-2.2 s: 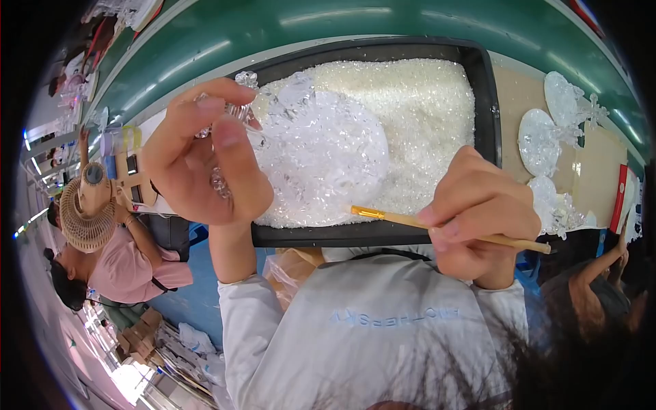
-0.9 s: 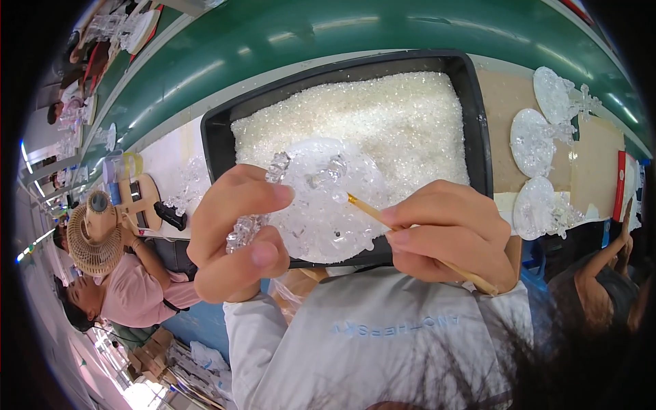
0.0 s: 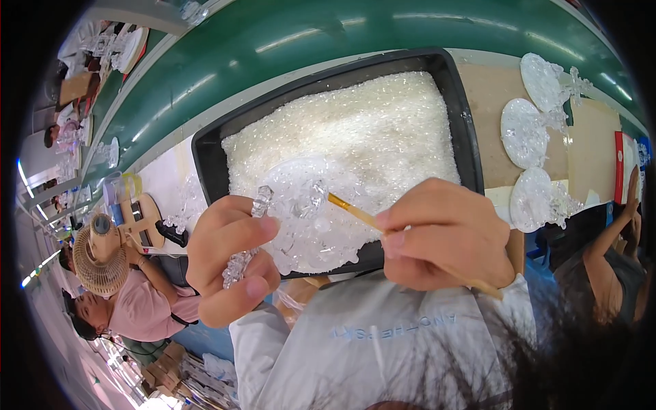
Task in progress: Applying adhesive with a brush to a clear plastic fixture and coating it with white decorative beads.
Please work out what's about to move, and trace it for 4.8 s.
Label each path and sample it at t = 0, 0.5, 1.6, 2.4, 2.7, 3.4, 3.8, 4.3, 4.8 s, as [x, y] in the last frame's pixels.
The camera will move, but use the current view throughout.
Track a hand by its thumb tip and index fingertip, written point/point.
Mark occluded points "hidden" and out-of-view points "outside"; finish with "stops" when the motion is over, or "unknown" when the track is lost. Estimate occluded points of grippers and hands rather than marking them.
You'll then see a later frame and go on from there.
thin wooden paintbrush: [412, 244] [448, 233] [460, 250] [450, 261] [455, 269] [445, 269] [436, 269] [461, 261] [448, 268]
clear plastic cross ornament with oval base: [299, 215] [291, 224] [264, 232] [261, 231] [264, 234] [271, 226] [277, 223] [288, 226] [281, 259]
left hand: [264, 236]/[251, 282] [243, 288]/[226, 292] [181, 316]/[194, 254] [181, 299]/[220, 240] [176, 314]/[214, 245] [202, 270]/[157, 250] [215, 291]/[195, 314] [235, 292]/[207, 322] [237, 348]/[224, 379]
right hand: [383, 247]/[397, 236] [419, 228]/[427, 218] [427, 245]/[451, 242] [416, 253]/[435, 255] [418, 258]/[438, 262] [417, 263]/[436, 265] [402, 292]/[422, 272] [438, 279]/[461, 280] [425, 291]/[461, 281]

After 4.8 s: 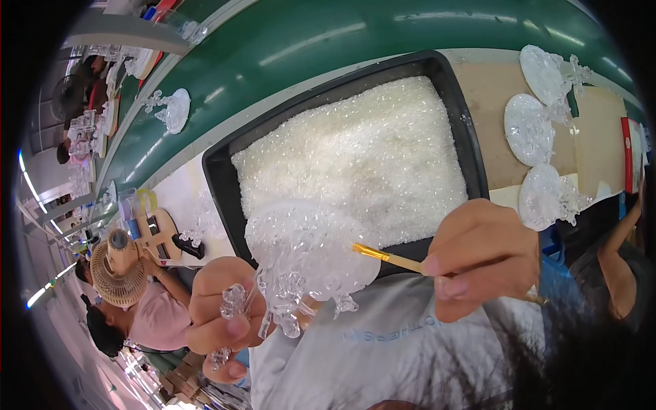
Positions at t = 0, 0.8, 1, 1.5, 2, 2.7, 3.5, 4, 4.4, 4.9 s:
thin wooden paintbrush: [447, 275] [453, 279] [461, 279] [435, 283] [440, 274] [453, 229] [468, 247] [426, 164] [353, 206] [379, 192]
clear plastic cross ornament with oval base: [295, 266] [306, 276] [307, 283] [322, 289] [330, 269] outside outside stops
clear plastic cross ornament with oval base: [172, 110] [172, 110] [172, 110] [172, 110] [172, 110] [172, 110] [179, 30] [263, 213] [290, 206] [286, 205]
left hand: [250, 350]/[237, 377] [256, 342]/[256, 377] [262, 340]/[261, 378] [283, 334]/[282, 382] [289, 339]/[291, 367] outside [166, 26]/[165, 20] [230, 194]/[229, 186] [263, 196]/[266, 180] [259, 202]/[271, 174]
right hand: [427, 296]/[456, 288] [432, 314]/[463, 293] [441, 314]/[476, 289] [421, 318]/[440, 301] [419, 289]/[443, 288] [464, 234]/[431, 204] [490, 255]/[448, 210] [419, 169]/[409, 160] [362, 218]/[343, 211] [395, 221]/[377, 217]

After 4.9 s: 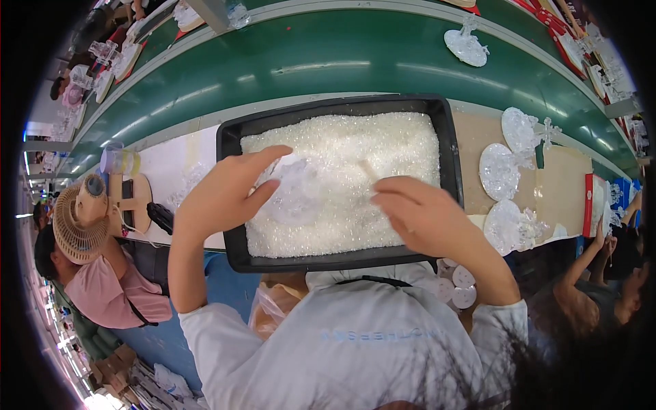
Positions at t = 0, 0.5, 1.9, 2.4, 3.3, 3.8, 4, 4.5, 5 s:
thin wooden paintbrush: [381, 190] [402, 217] [360, 241] [379, 249] [433, 223] [436, 188] hidden hidden hidden
clear plastic cross ornament with oval base: [291, 189] [290, 182] [306, 196] [299, 194] [334, 198] [334, 174] [323, 173] [322, 167] [309, 164]
left hand: [267, 180]/[286, 157] [254, 185]/[282, 167] [298, 226]/[273, 217] [295, 222]/[277, 221] [329, 181]/[304, 190] [309, 210]/[301, 218] [299, 217]/[294, 216] [298, 216]/[292, 207] [289, 218]/[281, 210]
right hand: [389, 217]/[378, 209] [400, 225]/[385, 217] [368, 254]/[355, 250] [367, 249]/[356, 248] [439, 221]/[422, 214] [438, 194]/[417, 156] [420, 175]/[403, 126] [385, 195]/[350, 151] [399, 167]/[372, 106]

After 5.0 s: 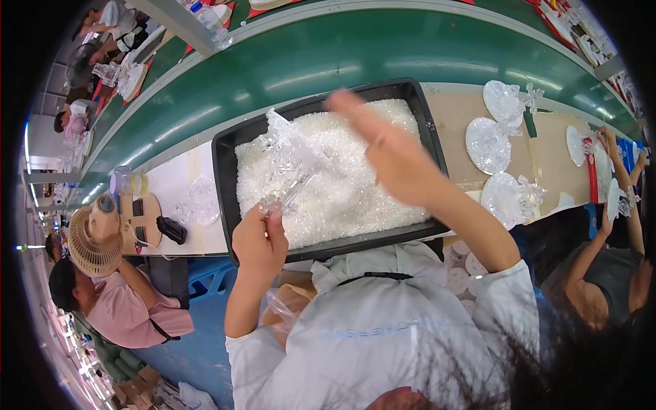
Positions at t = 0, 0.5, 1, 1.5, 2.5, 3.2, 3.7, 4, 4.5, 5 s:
thin wooden paintbrush: hidden hidden hidden hidden hidden [393, 183] [408, 182] [459, 188] [444, 163] [421, 192]
clear plastic cross ornament with oval base: [293, 162] [293, 174] [284, 171] [307, 183] [305, 196] [322, 132] [330, 115] [310, 144] [312, 166] [322, 167]
left hand: [281, 213]/[272, 206] [246, 194]/[262, 209] [232, 194]/[248, 211] [243, 194]/[268, 198] [238, 221]/[260, 218] [269, 196]/[267, 159] [264, 116]/[254, 96] [273, 123]/[266, 114] [290, 148]/[287, 132] [297, 163]/[296, 142]
right hand: [373, 151]/[338, 98] [372, 162]/[324, 109] [388, 158]/[337, 119] [379, 172]/[328, 136] [396, 169]/[359, 119] [380, 169]/[344, 123] [411, 164]/[394, 112] [509, 169]/[502, 120] [513, 164]/[495, 142] [433, 202]/[445, 193]

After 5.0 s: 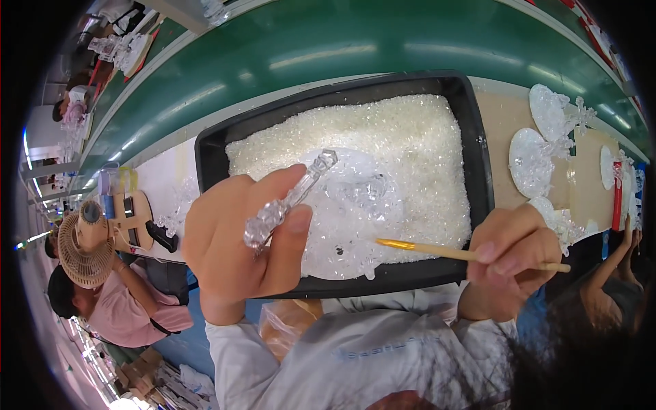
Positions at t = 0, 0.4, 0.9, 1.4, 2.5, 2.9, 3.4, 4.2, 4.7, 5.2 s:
thin wooden paintbrush: [472, 255] [444, 264] [422, 273] [420, 275] [466, 262] [463, 269] [456, 274] [444, 271] [437, 275] [430, 276]
clear plastic cross ornament with oval base: [336, 211] [340, 216] [334, 221] [336, 224] [315, 242] [313, 249] [322, 261] [326, 270] [328, 276] [331, 275]
left hand: [299, 199]/[295, 171] [299, 225]/[294, 189] [298, 225]/[287, 192] [295, 220]/[280, 195] [270, 279]/[284, 259] [274, 283]/[279, 272] [290, 299]/[297, 296] [297, 311]/[309, 311] [306, 315]/[320, 314] [311, 313]/[333, 319]
right hand: [485, 274]/[503, 263] [442, 276]/[457, 272] [404, 313]/[431, 295] [406, 318]/[431, 293] [442, 282]/[480, 268] [463, 284]/[480, 270] [453, 294]/[470, 278] [458, 294]/[457, 288] [444, 295]/[436, 288] [425, 305]/[435, 287]

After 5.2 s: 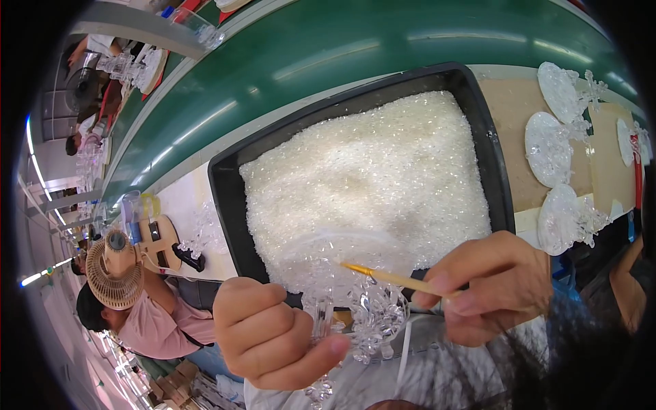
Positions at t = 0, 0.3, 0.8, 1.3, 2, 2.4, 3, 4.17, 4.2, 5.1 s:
thin wooden paintbrush: [441, 291] [431, 295] [459, 278] [493, 277] [441, 289] [434, 296] [439, 299] [440, 296] [442, 297] [454, 298]
clear plastic cross ornament with oval base: [342, 293] [344, 299] [351, 295] [326, 245] [327, 232] [326, 237] [328, 237] [335, 243] stops
left hand: [325, 329]/[343, 337] [328, 332]/[347, 338] [332, 322]/[348, 325] [273, 247]/[256, 221] [278, 253]/[257, 231] [281, 254]/[258, 230] [279, 256]/[254, 237] [297, 260]/[274, 232] [297, 261]/[274, 231] [288, 247]/[272, 224]
right hand: [439, 318]/[443, 306] [433, 318]/[448, 300] [455, 285]/[472, 272] [506, 301]/[531, 272] [438, 315]/[453, 319] [420, 309]/[428, 305] [432, 319]/[454, 319] [424, 320]/[438, 303] [425, 320]/[437, 302] [450, 319]/[466, 309]

